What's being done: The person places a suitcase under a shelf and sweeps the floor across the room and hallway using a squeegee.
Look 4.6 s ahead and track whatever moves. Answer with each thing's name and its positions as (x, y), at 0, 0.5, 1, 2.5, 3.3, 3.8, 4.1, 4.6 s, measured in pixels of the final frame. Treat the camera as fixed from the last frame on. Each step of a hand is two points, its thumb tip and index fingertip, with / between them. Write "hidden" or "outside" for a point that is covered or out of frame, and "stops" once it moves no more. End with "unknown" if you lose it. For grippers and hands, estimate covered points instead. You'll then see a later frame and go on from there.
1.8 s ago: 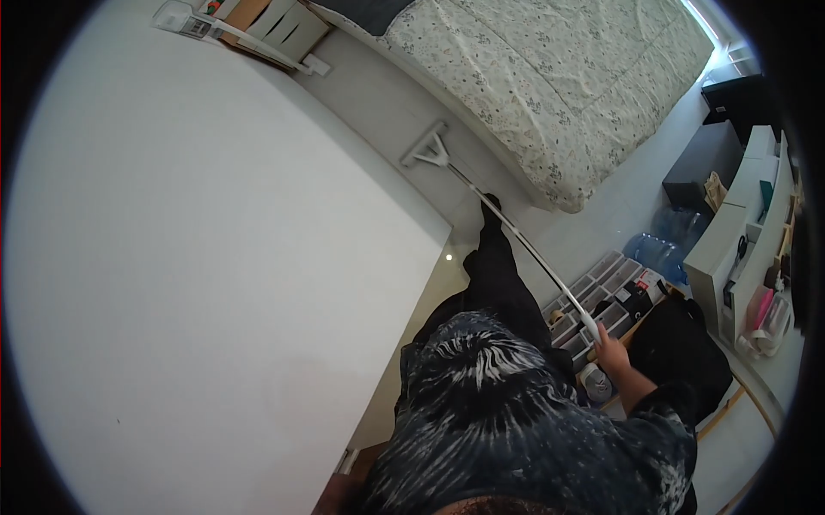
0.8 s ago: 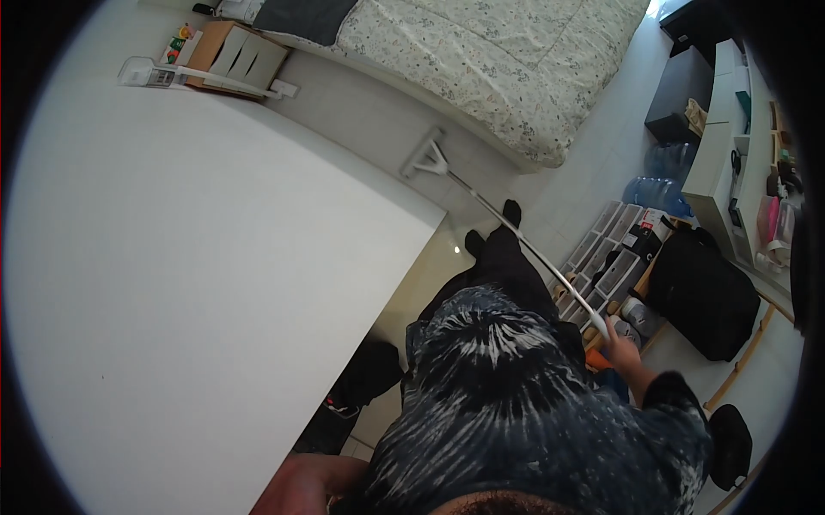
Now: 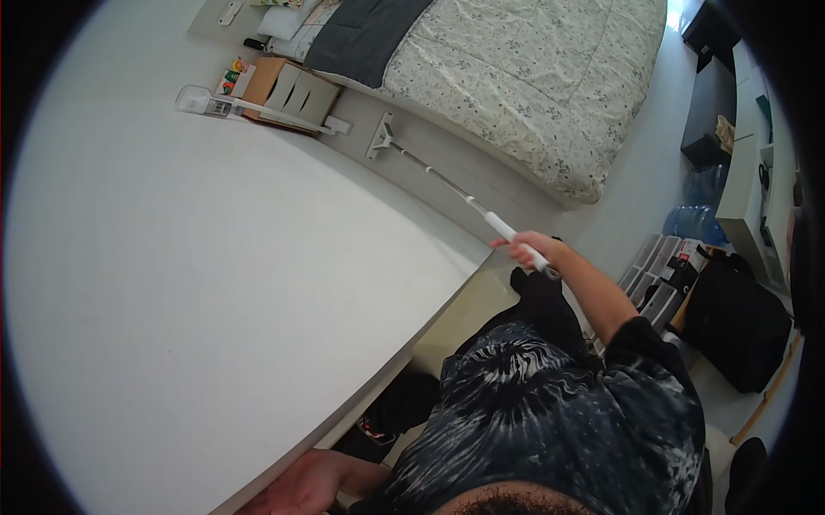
white long-handled floor squeegee: (451, 185) (495, 205) (453, 177) (544, 284) (555, 367) (544, 368) (517, 395) (589, 342)
left hand: outside (271, 508)/(215, 495) (257, 503)/(204, 494) (300, 491)/(266, 503) (329, 485)/(296, 500) (337, 492)/(308, 507) outside (336, 484)/(301, 503)
right hand: (511, 246)/(495, 246) (590, 288)/(585, 268) (532, 237)/(525, 217) (580, 364)/(585, 346) (508, 450)/(522, 445) (490, 437)/(504, 434) (452, 471)/(467, 469) (539, 398)/(552, 395)

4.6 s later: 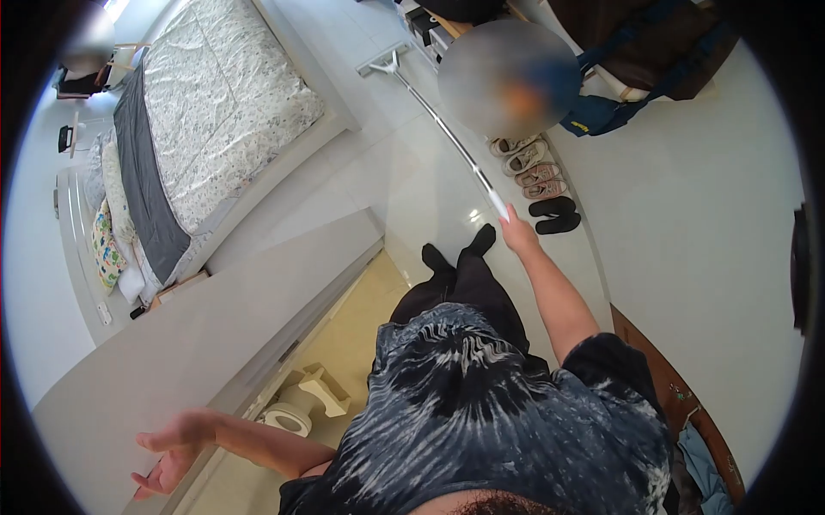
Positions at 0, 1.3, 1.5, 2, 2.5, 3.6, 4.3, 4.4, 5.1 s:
white long-handled floor squeegee: (451, 139) (361, 41) (390, 61) (366, 37) outside outside outside outside hidden
left hand: (136, 431)/(132, 468) (285, 140)/(262, 131) (327, 197)/(321, 203) (273, 126)/(274, 132) (287, 103)/(287, 110) (290, 39)/(290, 37) outside outside outside
right hand: (504, 224)/(512, 208) (427, 85)/(426, 71) (477, 129)/(474, 109) (441, 101)/(441, 79) outside outside unknown

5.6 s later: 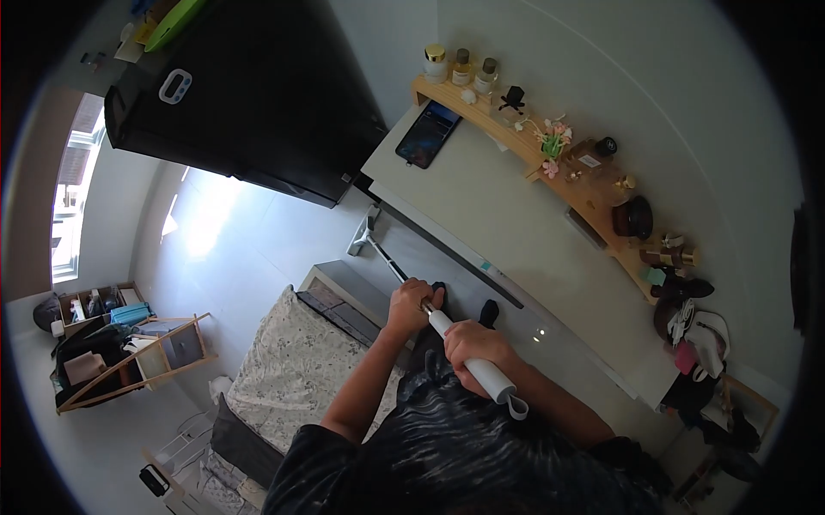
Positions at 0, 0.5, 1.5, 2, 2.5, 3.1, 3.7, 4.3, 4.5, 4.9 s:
white long-handled floor squeegee: (412, 288) (431, 288) (481, 298) (472, 314) (525, 363) (602, 428) (594, 388) (593, 384) (594, 384) (622, 405)
left hand: (440, 292)/(428, 300) (467, 299)/(457, 306) (509, 327)/(511, 326) (482, 331)/(476, 333) (514, 355)/(509, 354) (585, 415)/(584, 415) (604, 392)/(599, 394) (608, 390)/(602, 394) (607, 389)/(602, 393) (608, 396)/(605, 395)
right hand: (458, 369)/(463, 365) (495, 363)/(500, 360) (562, 375)/(567, 375) (527, 400)/(536, 402) (562, 415)/(568, 417) (628, 466)/(631, 466) (661, 413)/(668, 397) (688, 346)/(689, 333) (685, 390)/(685, 376) (654, 451)/(661, 447)

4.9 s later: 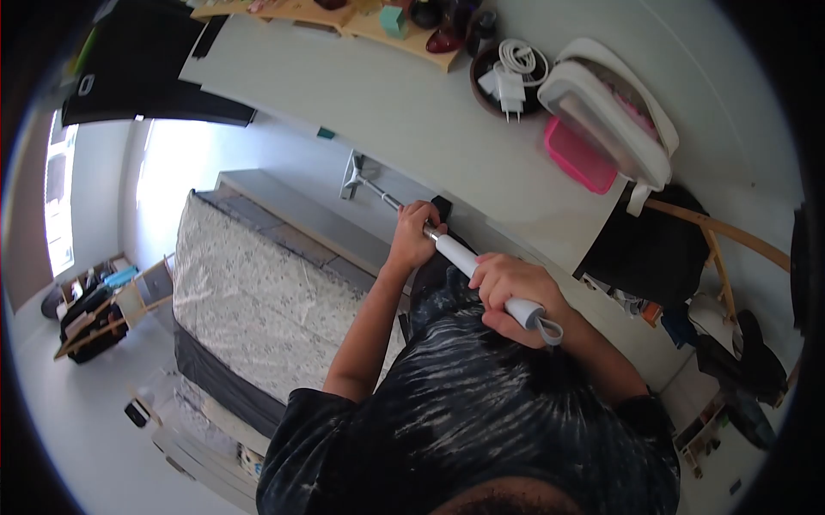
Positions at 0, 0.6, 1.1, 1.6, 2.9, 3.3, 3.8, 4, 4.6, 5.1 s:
white long-handled floor squeegee: (412, 218) (559, 339) (548, 348) (614, 382) (650, 408) (649, 401) (645, 408) (648, 405) (654, 424) (647, 457)
left hand: (444, 229)/(434, 226) (567, 342)/(562, 336) (539, 336)/(537, 337) (598, 369)/(597, 370) (637, 400)/(635, 399) (640, 395)/(636, 391) (633, 403)/(630, 399) (638, 400)/(635, 396) (641, 429)/(641, 425) (625, 464)/(628, 459)
right hand: (489, 319)/(502, 308) (624, 424)/(629, 423) (593, 414)/(600, 415) (642, 433)/(644, 434) (675, 452)/(672, 451) (678, 439)/(676, 440) (672, 448)/(669, 449) (676, 445)/(673, 446) (671, 477)/(667, 477) (646, 508)/(641, 509)

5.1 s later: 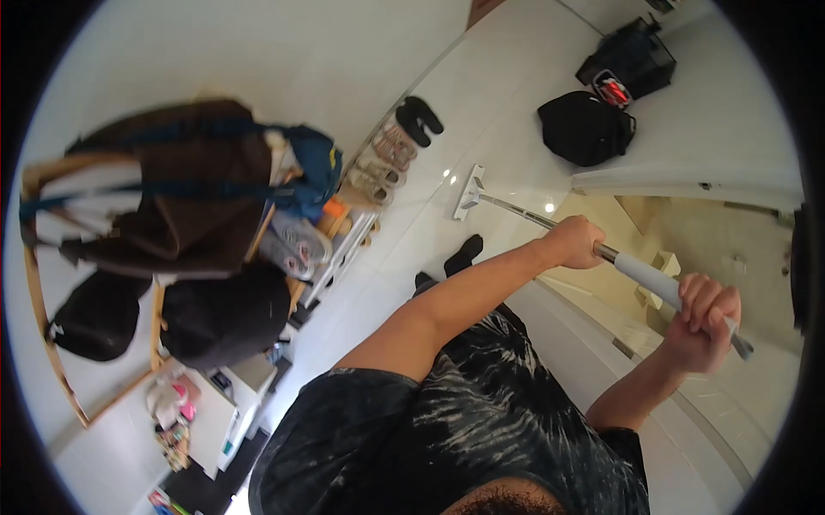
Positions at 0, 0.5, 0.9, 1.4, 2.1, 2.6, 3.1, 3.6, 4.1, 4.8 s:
white long-handled floor squeegee: (565, 232) (589, 112) (572, 98) (607, 133) (568, 87) (591, 36) (563, 56) (591, 9) (574, 27) (560, 57)
left hand: (599, 257)/(587, 248) (583, 146)/(582, 143) (560, 138)/(560, 137) (588, 200)/(591, 197) (552, 128)/(555, 129) (516, 40)/(515, 38) (506, 0)/(501, 4) outside outside outside
right hand: (717, 313)/(713, 320) (663, 191)/(660, 195) (649, 154)/(644, 157) (725, 214)/(712, 239) (568, 158)/(578, 146) (585, 70)/(590, 73) (551, 110)/(564, 121) (579, 30)/(584, 38) (556, 50)/(562, 59) (542, 85)/(546, 99)

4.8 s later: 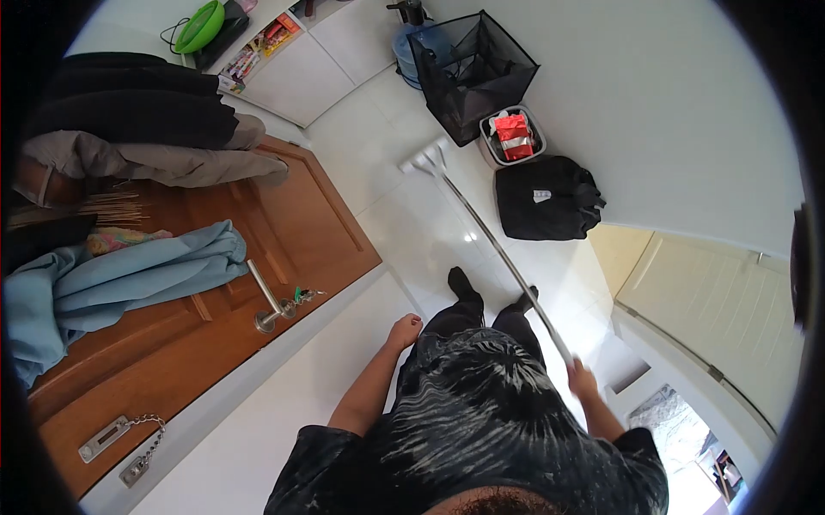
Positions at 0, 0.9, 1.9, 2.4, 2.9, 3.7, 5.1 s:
white long-handled floor squeegee: (505, 259) (504, 258) (520, 291) (413, 175) (523, 306) (504, 252) (589, 341)
left hand: (421, 322)/(418, 320) (418, 321)/(416, 320) (423, 324)/(421, 321) (415, 330)/(412, 327) (428, 322)/(425, 320) (430, 318)/(427, 316) (526, 387)/(520, 384)
right hand: (568, 366)/(575, 356) (567, 375)/(575, 380) (590, 399)/(601, 396) (476, 238)/(489, 240) (596, 430)/(608, 432) (564, 351)/(577, 355) (654, 404)/(661, 400)

